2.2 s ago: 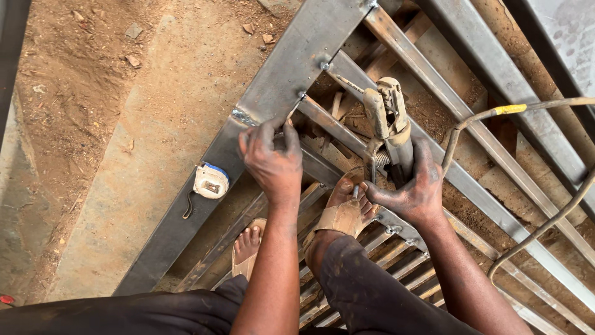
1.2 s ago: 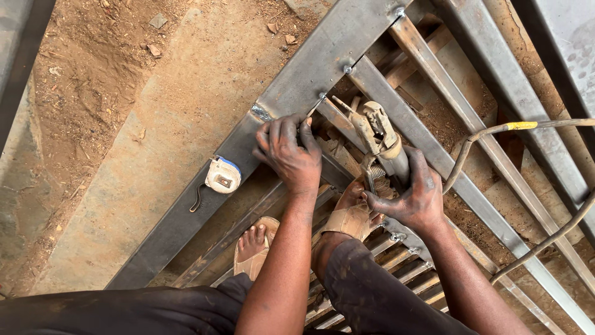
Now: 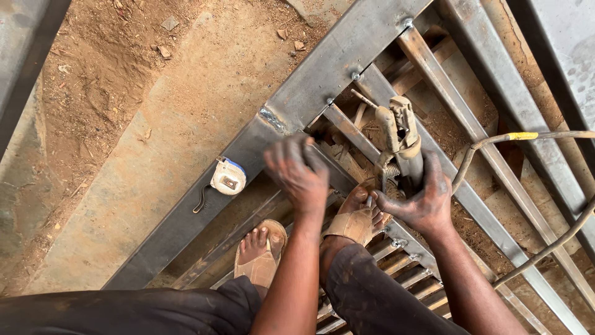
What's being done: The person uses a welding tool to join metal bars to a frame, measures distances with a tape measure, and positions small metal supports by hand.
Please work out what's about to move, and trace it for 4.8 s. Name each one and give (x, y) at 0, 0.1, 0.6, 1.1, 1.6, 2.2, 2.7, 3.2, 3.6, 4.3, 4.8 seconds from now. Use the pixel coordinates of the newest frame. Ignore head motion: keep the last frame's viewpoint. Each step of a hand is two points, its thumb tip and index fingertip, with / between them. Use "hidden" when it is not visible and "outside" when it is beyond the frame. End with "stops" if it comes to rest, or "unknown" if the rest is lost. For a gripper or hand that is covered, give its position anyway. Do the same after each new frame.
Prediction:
welding electrode holder with cable: (405, 141) (409, 138) (418, 138) (416, 139) (397, 143) (383, 140) (383, 141) stops
left hand: (310, 140)/(308, 137) (333, 146)/(330, 143) (349, 155)/(342, 155) (330, 144)/(333, 152) (337, 147)/(336, 155) (335, 150)/(337, 159) (341, 154)/(338, 156) (343, 157)/(340, 163) (343, 158)/(337, 153) (341, 154)/(342, 153) (343, 162)/(339, 159)
right hand: (378, 193)/(414, 146) (378, 191)/(415, 144) (383, 190)/(424, 142) (380, 190)/(422, 144) (376, 194)/(407, 148) (369, 194)/(397, 144) (368, 194)/(397, 145) (367, 196)/(399, 145) (365, 195)/(394, 144) (368, 194)/(391, 146) (371, 196)/(399, 142)

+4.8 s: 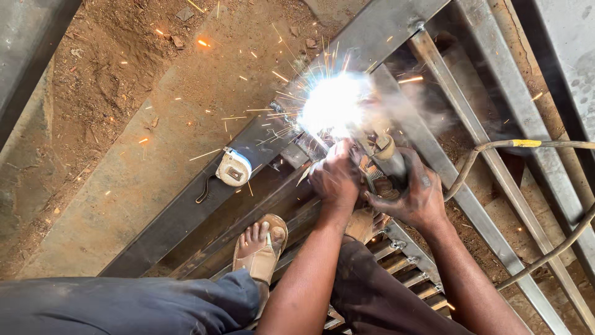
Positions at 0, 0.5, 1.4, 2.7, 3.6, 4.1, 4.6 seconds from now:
welding electrode holder with cable: (383, 147) (388, 145) (378, 146) (383, 135) (386, 132) (386, 134) (413, 115)
left hand: (343, 165)/(340, 161) (345, 155)/(346, 151) (210, 133)/(217, 129) (203, 145)/(217, 151) (205, 145)/(218, 151) stops
right hand: (371, 198)/(401, 146) (376, 199)/(407, 147) (367, 193)/(396, 150) (365, 188)/(396, 142) (368, 182)/(400, 135) (365, 185)/(396, 138) (374, 163)/(418, 130)

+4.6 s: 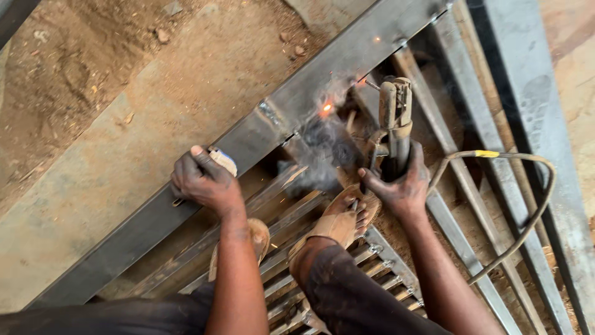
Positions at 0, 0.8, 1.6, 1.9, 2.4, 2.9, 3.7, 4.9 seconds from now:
welding electrode holder with cable: (397, 127) (400, 122) (425, 124) (440, 106) (421, 100) (420, 102) (424, 101) (457, 71)
right hand: (361, 171)/(401, 141) (361, 167)/(395, 143) (372, 165)/(420, 137) (388, 148)/(431, 126) (376, 141)/(416, 123) (374, 145)/(414, 124) (377, 143)/(419, 123) (403, 108)/(438, 104)

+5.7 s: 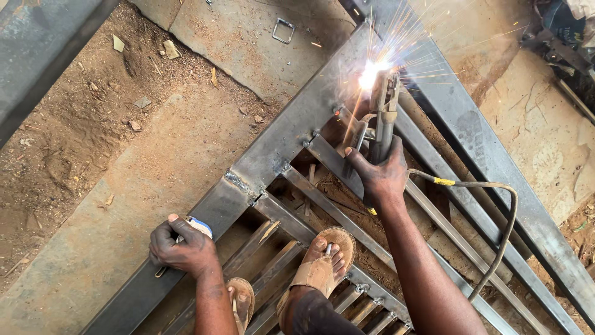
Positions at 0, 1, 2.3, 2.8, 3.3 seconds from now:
welding electrode holder with cable: (385, 115) (344, 172) (341, 178) (323, 192) (325, 190)
right hand: (348, 153)/(379, 142) (329, 221)/(355, 182) (327, 229)/(351, 186) (321, 245)/(344, 195) (318, 242)/(335, 198)

